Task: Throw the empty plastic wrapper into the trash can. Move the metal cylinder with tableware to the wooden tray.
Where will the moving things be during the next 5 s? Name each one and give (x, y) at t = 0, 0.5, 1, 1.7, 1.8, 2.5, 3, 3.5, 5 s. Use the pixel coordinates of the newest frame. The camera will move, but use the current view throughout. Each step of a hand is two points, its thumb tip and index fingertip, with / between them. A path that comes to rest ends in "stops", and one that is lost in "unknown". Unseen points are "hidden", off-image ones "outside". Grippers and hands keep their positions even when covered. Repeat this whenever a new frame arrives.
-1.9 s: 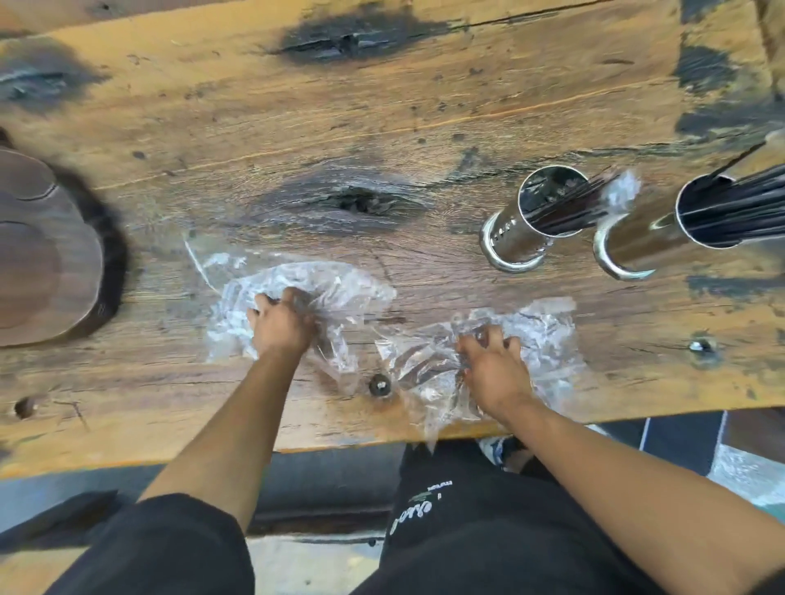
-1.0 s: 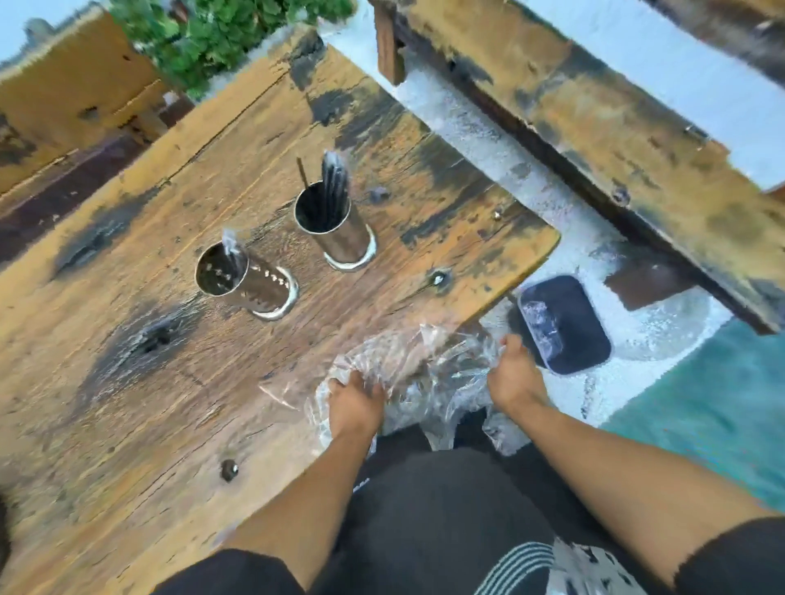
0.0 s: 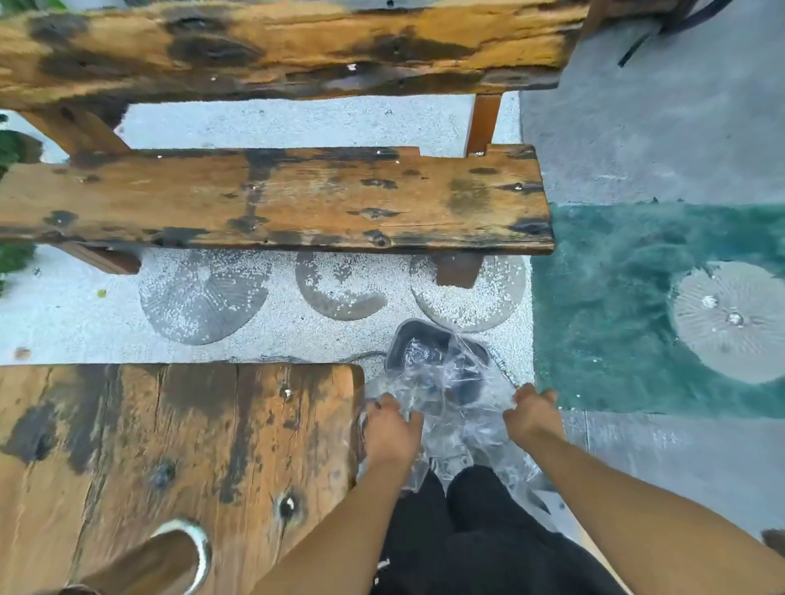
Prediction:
clear crumpled plastic wrapper: (411, 411) (413, 379) (422, 348) (423, 353) (424, 353) (419, 358) (419, 358) (419, 358) hidden
clear crumpled plastic wrapper: (491, 427) (460, 418) (452, 394) (438, 375) (438, 372) (444, 363) (444, 363) (444, 363) hidden
left hand: (416, 412)/(394, 402) (414, 384)/(401, 371) (428, 359)/(420, 348) (425, 362)/(424, 348) (427, 363)/(426, 352) (428, 369)/(429, 370) (437, 380)/(434, 392) (428, 428)/(435, 433) outside
right hand: (512, 414)/(523, 399) (463, 392)/(470, 376) (444, 370)/(449, 363) (449, 365)/(448, 360) (449, 367)/(448, 364) (447, 370)/(449, 372) (462, 394)/(466, 401) (457, 429)/(463, 439) outside

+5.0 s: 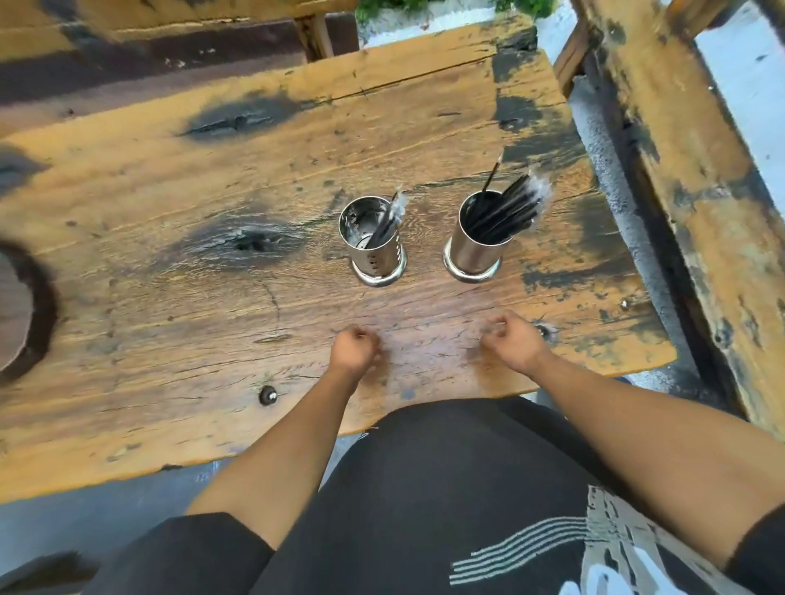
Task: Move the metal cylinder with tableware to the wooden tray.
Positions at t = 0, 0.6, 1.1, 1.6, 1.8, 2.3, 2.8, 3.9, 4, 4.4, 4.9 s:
perforated metal cylinder with a few wrapped utensils: (373, 242) (373, 240) (374, 234) (347, 286) (325, 334) (266, 423) (130, 523) outside outside outside outside
metal cylinder full of black straws: (480, 239) (479, 238) (479, 235) (439, 265) (406, 286) (324, 363) (186, 442) outside outside outside outside
left hand: (373, 337)/(374, 339) (400, 257)/(350, 228) (399, 256)/(361, 227) (381, 300)/(331, 284) (362, 345)/(314, 335) (295, 425)/(245, 428) (159, 523)/(110, 531) outside outside outside outside
right hand: (483, 337)/(489, 326) (467, 261)/(485, 254) (466, 265)/(479, 251) (434, 294)/(447, 269) (403, 320)/(412, 278) (328, 408)/(328, 348) (187, 490)/(199, 421) outside outside outside outside

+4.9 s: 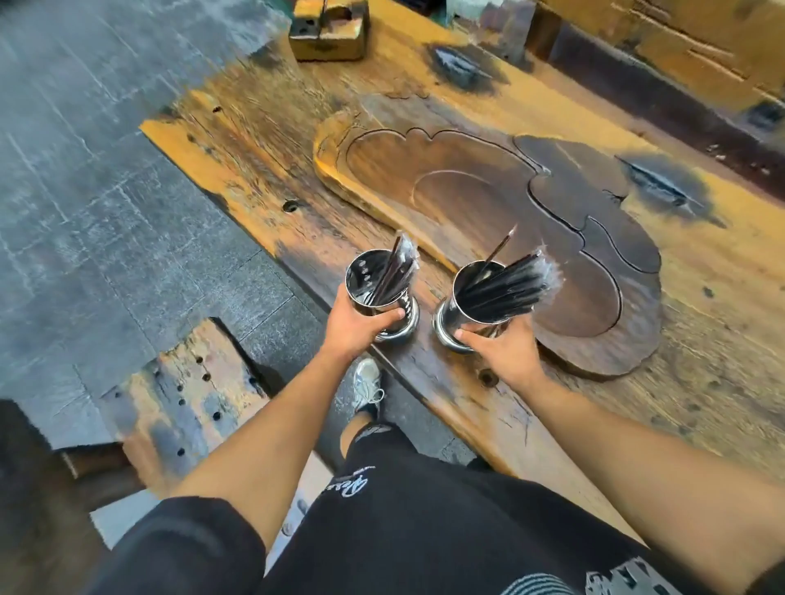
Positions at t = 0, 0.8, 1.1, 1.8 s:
perforated metal cylinder with a few wrapped utensils: (383, 294) (419, 170) (450, 166) (460, 164)
metal cylinder full of black straws: (475, 305) (489, 205) (506, 198) (515, 215)
left hand: (404, 311)/(370, 282) (418, 195)/(417, 161) (447, 191)/(448, 159) (459, 190)/(458, 152)
right hand: (456, 331)/(476, 307) (467, 221)/(490, 215) (481, 212)/(496, 209) (488, 233)/(511, 233)

